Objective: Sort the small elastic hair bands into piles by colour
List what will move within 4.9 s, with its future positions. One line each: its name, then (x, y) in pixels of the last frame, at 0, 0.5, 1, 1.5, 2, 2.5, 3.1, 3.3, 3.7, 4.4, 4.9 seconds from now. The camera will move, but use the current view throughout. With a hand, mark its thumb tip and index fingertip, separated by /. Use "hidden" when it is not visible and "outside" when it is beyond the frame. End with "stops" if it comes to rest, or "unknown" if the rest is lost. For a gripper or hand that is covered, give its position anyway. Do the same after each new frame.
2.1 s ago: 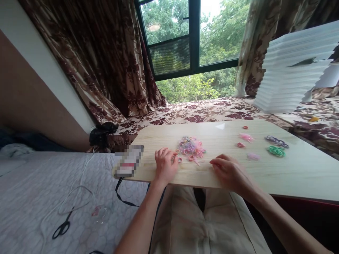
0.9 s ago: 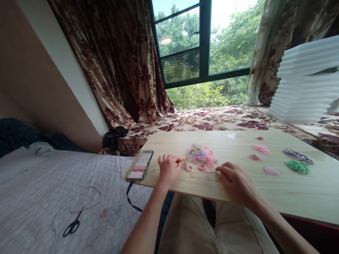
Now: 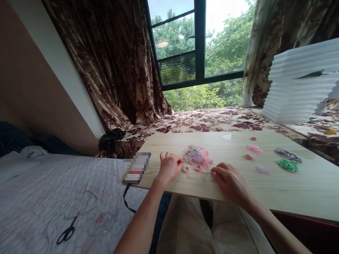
red elastic hair band: (180, 163) (183, 160) (190, 163) (199, 164) (200, 163) (207, 162) (258, 151) (256, 151) (262, 145) (258, 138) (255, 140)
left hand: (181, 163)/(183, 166) (182, 161)/(186, 163) (188, 162)/(192, 163) (196, 163)/(200, 164) (196, 163)/(200, 162) (195, 162)/(196, 166) (182, 162)/(184, 163) (182, 163)/(184, 164) stops
right hand: (216, 171)/(210, 172) (216, 171)/(210, 172) (215, 168)/(209, 169) (200, 164)/(198, 166) (202, 163)/(204, 170) (207, 161)/(207, 167) (259, 151)/(257, 153) (258, 151)/(255, 152) (265, 145)/(263, 146) (260, 138)/(258, 138) (230, 147)/(227, 147)

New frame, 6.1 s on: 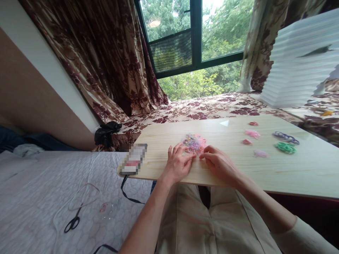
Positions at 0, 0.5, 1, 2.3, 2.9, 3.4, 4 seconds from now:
right hand: (208, 157)/(198, 158) (208, 155)/(199, 155) (203, 156)/(198, 155) (200, 156)/(198, 159) (202, 154)/(201, 160) (202, 156)/(199, 159) (200, 157)/(198, 160)

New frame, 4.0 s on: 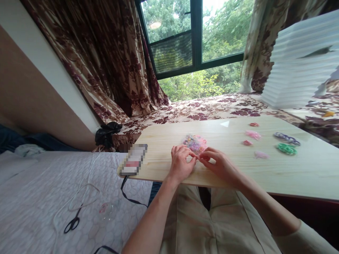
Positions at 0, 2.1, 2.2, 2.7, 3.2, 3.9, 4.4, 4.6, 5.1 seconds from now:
red elastic hair band: (198, 157) hidden (260, 125) stops
pale lilac elastic hair band: hidden hidden hidden hidden (183, 159) (185, 157) (201, 156) stops
left hand: (195, 157)/(196, 158) (186, 153)/(189, 153) (186, 153)/(189, 153) (183, 153)/(188, 152) (178, 152)/(181, 153) (184, 158)/(187, 156) (201, 156)/(202, 153) (201, 156)/(201, 157) (195, 154)/(197, 155)
right hand: (200, 157)/(198, 161) (233, 125)/(232, 127) (220, 137)/(217, 140) (202, 151)/(198, 153) (206, 151)/(201, 151) (208, 152)/(203, 153) (206, 157)/(205, 158) (206, 156)/(205, 159) (213, 154)/(207, 155)

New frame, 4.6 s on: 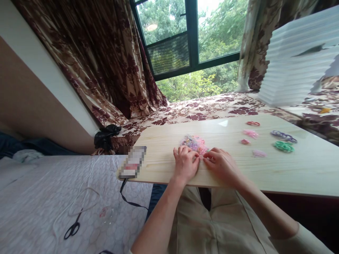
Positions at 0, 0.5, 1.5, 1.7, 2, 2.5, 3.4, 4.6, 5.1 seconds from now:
pale lilac elastic hair band: (201, 157) (201, 157) (204, 158) (204, 158) (203, 157) (204, 158) (215, 159) (259, 155) (259, 154)
right hand: (204, 157)/(203, 160) (211, 154)/(206, 155) (211, 156)/(209, 160) (209, 156)/(208, 162) (207, 157)/(207, 163) (210, 158)/(207, 160) (218, 156)/(216, 161) (264, 159)/(258, 158) (219, 148)/(213, 149)

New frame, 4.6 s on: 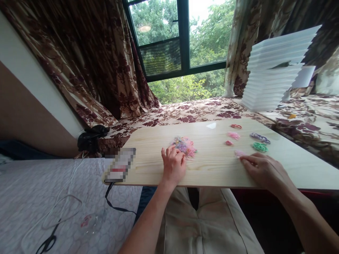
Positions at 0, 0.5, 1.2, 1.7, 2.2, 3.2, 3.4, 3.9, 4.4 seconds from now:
right hand: (244, 159)/(239, 158) (205, 149)/(201, 150) (194, 151)/(190, 151) (194, 151)/(190, 151) (194, 150)/(192, 154) (191, 154)/(188, 155) (190, 154)/(188, 156) (194, 153)/(189, 152) (190, 153)/(187, 153)

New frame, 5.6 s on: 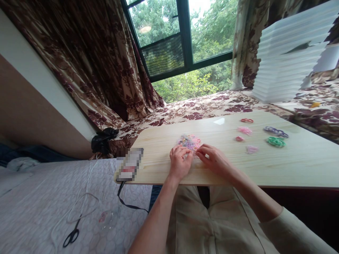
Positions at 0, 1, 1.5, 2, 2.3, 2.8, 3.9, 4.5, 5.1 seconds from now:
pale pink elastic hair band: (194, 152) (255, 148) (253, 149) stops
right hand: (197, 152)/(197, 157) (257, 145)/(256, 149) (259, 144)/(255, 146) (208, 147)/(205, 150) (208, 148)/(205, 150) (207, 150)/(202, 151) (206, 150)/(204, 153) (210, 150)/(204, 153) (205, 153)/(202, 154)

